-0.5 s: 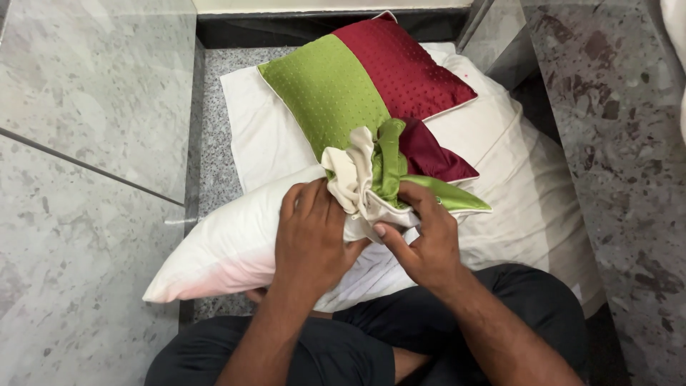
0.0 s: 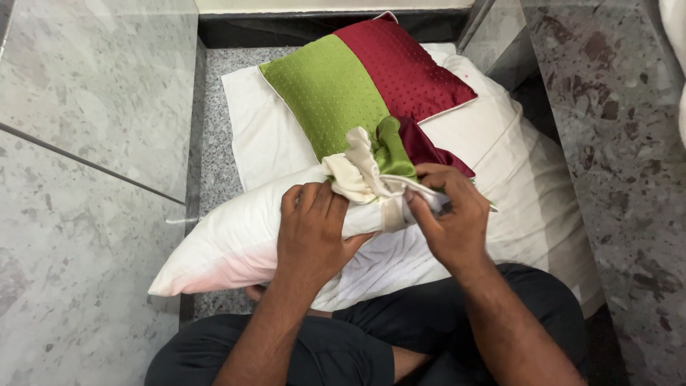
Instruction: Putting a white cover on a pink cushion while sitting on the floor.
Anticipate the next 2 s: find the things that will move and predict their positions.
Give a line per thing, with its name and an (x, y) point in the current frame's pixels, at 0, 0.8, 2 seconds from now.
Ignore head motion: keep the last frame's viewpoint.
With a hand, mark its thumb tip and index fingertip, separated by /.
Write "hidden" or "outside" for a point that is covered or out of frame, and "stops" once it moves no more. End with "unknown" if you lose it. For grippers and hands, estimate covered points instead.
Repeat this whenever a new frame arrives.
white cushion with pink patch: (270, 227) (268, 224) (278, 146)
green, maroon and cream cushion cover: (394, 166) (405, 170) (379, 271)
left hand: (375, 234)/(346, 194) (348, 223)/(321, 170) (194, 180)/(162, 164)
right hand: (409, 192)/(423, 187) (388, 220)/(397, 170) (460, 183)/(490, 138)

